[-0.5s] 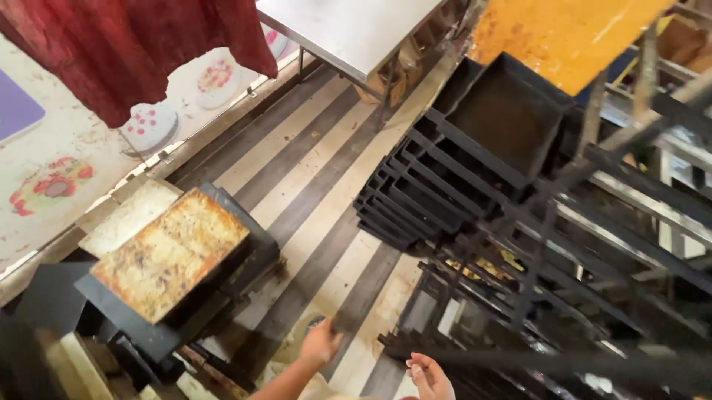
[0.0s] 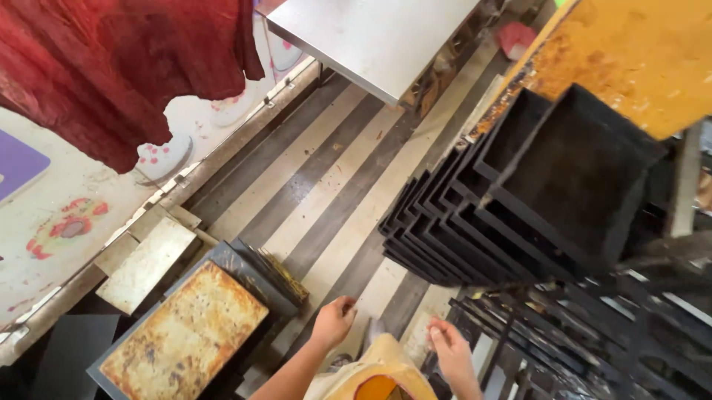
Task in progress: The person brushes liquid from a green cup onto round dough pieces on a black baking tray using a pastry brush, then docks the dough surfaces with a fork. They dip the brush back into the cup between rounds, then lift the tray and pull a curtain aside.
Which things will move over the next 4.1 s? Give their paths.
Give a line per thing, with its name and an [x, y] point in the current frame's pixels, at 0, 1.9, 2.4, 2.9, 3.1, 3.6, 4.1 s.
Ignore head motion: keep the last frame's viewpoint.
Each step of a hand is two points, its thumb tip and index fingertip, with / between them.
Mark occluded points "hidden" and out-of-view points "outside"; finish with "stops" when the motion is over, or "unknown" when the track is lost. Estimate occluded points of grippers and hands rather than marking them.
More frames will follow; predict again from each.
gold and red curtain with thin red stripe: [117, 67] [117, 67] [117, 67] [117, 67] outside outside [118, 15]
right hand: [436, 329]/[432, 322] outside outside outside outside outside outside

